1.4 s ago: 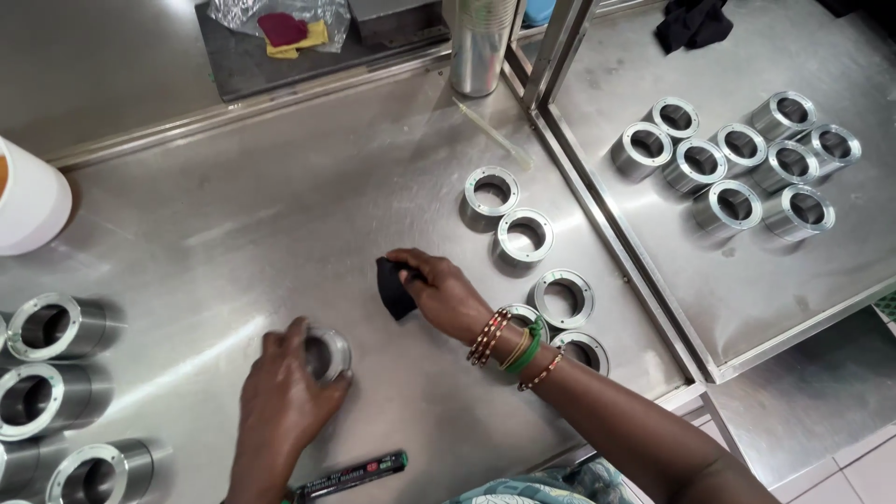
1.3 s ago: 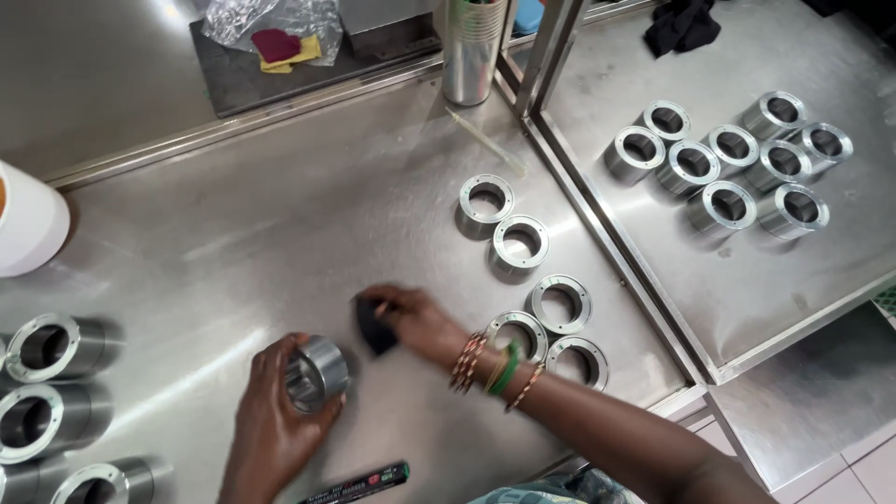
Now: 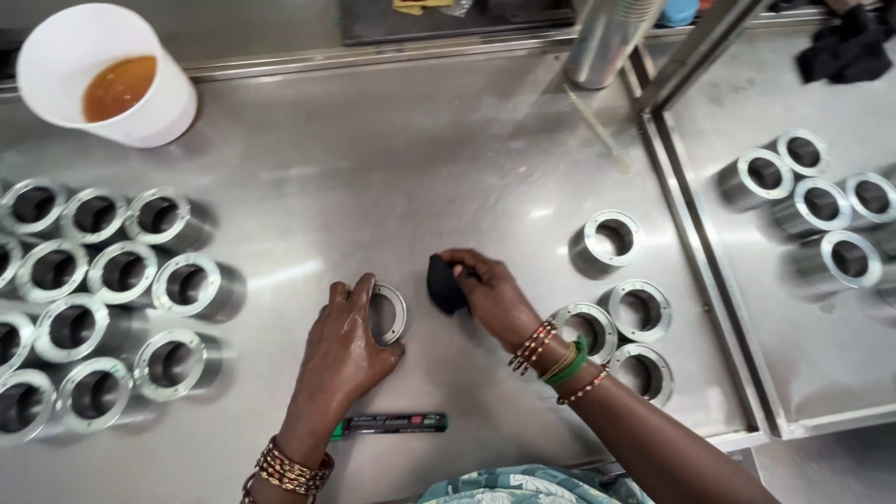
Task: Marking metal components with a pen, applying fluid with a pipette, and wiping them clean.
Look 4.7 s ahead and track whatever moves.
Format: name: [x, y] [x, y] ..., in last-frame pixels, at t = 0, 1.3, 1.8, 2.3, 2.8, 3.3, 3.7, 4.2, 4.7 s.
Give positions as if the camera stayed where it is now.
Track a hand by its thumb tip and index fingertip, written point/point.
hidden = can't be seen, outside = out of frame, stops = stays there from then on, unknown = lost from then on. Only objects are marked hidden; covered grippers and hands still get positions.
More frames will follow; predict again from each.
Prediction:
black wiping cloth: [445, 284] [455, 267] [415, 349] [562, 345] [487, 285] [460, 333] [617, 309] [516, 268] [449, 338]
short steel ring: [381, 314] hidden [222, 222] stops
short steel ring: [608, 242] [377, 311] [427, 335] [253, 303] [237, 313] stops
short steel ring: [582, 335] [582, 335] [582, 335] [573, 346] [415, 313] [457, 327] [330, 260] [281, 223] [281, 223]
short steel ring: [638, 309] [638, 309] [638, 309] [638, 309] [638, 309] [638, 309] [623, 318] [434, 291] [463, 319]
left hand: [394, 353]/[363, 280] [398, 346]/[362, 274] [398, 316]/[382, 314] [318, 349]/[298, 262] [429, 342]/[402, 272] [488, 352]/[447, 291] [381, 283]/[353, 210] [446, 321]/[426, 253] [489, 343]/[456, 282]
right hand: [455, 270]/[436, 262] [458, 255]/[450, 241] [427, 295]/[402, 288] [561, 324]/[543, 301] [495, 271]/[479, 254] [469, 292]/[446, 280] [632, 288]/[610, 264] [535, 245]/[514, 240] [472, 278]/[447, 276]

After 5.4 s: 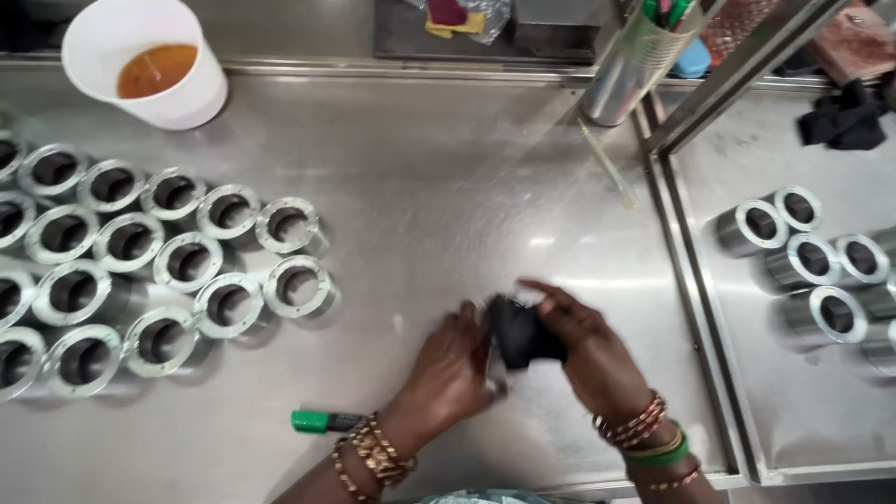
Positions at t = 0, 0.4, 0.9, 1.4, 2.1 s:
black wiping cloth: [524, 333] [549, 282] [502, 327] [475, 211] [253, 149]
short steel ring: [510, 343] [455, 290] [482, 332] [366, 272] [295, 266]
left hand: [500, 382]/[490, 298] [470, 320]/[438, 255] [482, 319]/[443, 298] [385, 303]/[357, 240] [310, 310]/[270, 243]
right hand: [547, 302]/[519, 285] [569, 268]/[567, 258] [499, 282]/[474, 271] [489, 206]/[481, 174] [267, 151]/[261, 122]

